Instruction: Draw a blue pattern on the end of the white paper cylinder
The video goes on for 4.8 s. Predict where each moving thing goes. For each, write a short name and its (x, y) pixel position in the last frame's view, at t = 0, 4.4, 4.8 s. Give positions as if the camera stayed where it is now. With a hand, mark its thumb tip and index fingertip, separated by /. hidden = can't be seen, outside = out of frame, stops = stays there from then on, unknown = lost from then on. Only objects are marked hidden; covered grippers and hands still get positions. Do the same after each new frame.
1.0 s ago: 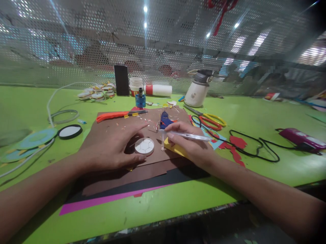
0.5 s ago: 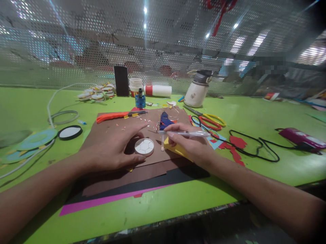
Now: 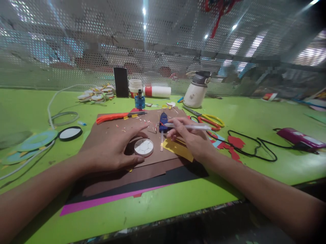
clear white pen: (187, 127) (176, 139) (191, 108)
right hand: (165, 119)/(167, 125) (166, 135)/(158, 131) (169, 95)/(167, 117)

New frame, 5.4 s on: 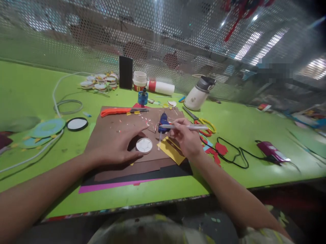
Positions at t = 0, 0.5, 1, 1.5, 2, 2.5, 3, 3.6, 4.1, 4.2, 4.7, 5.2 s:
clear white pen: (184, 127) (181, 129) (181, 129) (177, 132) (177, 132) (179, 133) (177, 130) (179, 129) (179, 131) (179, 131) (178, 132) (176, 133)
left hand: (146, 152)/(149, 126) (143, 155)/(148, 129) (144, 154)/(148, 130) (145, 156)/(149, 128) (146, 154)/(150, 129) (145, 155)/(150, 129) (143, 156)/(149, 131) (144, 155)/(149, 134) (144, 153)/(144, 143) stops
right hand: (170, 122)/(174, 125) (166, 117)/(172, 132) (163, 124)/(171, 131) (161, 127)/(167, 137) (158, 127)/(164, 134) (159, 132)/(163, 131) (163, 124)/(164, 131) (165, 118)/(167, 135) (160, 122)/(166, 139) (162, 121)/(167, 138) (159, 124)/(166, 139) (157, 126)/(166, 140)

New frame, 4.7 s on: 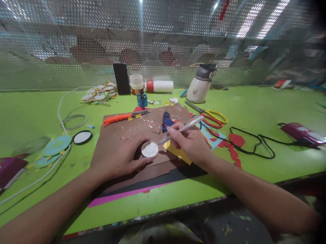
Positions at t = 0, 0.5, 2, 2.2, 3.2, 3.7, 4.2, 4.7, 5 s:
left hand: (152, 156)/(152, 145) (151, 157)/(151, 145) (154, 162)/(153, 137) (152, 160)/(152, 135) (151, 159)/(151, 132) stops
right hand: (158, 124)/(171, 139) (156, 127)/(170, 141) (153, 128)/(169, 143) (154, 130)/(169, 143) (161, 133)/(167, 138) (161, 138)/(165, 137) (153, 131)/(168, 140) (151, 133)/(168, 142) (150, 134)/(167, 141)

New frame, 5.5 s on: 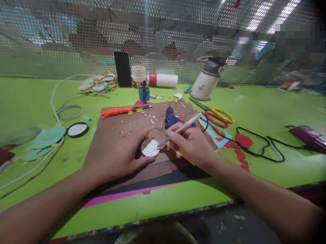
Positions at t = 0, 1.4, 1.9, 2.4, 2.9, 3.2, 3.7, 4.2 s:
clear white pen: (179, 130) (181, 130) (187, 123) (189, 122) (186, 122) (185, 124) (191, 116) (162, 135)
short white paper cylinder: (150, 148) (149, 148) (165, 148) (165, 148) (165, 148) (165, 148) (165, 148) (155, 137)
clear plastic protractor: (146, 146) (145, 147) (127, 146) (134, 148) (140, 143) (141, 145) (127, 154) (119, 145)
left hand: (152, 157)/(155, 128) (153, 161)/(154, 128) (95, 103)/(105, 97) (131, 152)/(139, 130) (129, 146)/(137, 135) (135, 151)/(141, 140) (123, 154)/(111, 153) (113, 138)/(110, 125)
right hand: (153, 131)/(169, 139) (159, 131)/(170, 141) (165, 122)/(176, 135) (165, 118)/(177, 132) (165, 121)/(180, 137) (164, 121)/(176, 135) (171, 110)/(167, 118) (149, 145)/(149, 133)

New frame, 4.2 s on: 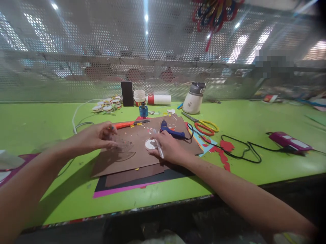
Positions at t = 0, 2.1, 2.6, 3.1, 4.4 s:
clear white pen: (158, 144) (159, 154) (165, 146) (167, 144) (165, 158)
short white paper cylinder: (151, 144) (145, 152) stops
clear plastic protractor: (124, 147) hidden (143, 153) stops
right hand: (148, 153)/(148, 143) (145, 167)/(142, 148) (147, 154)/(148, 143) (151, 146)/(151, 138) (154, 150)/(148, 152)

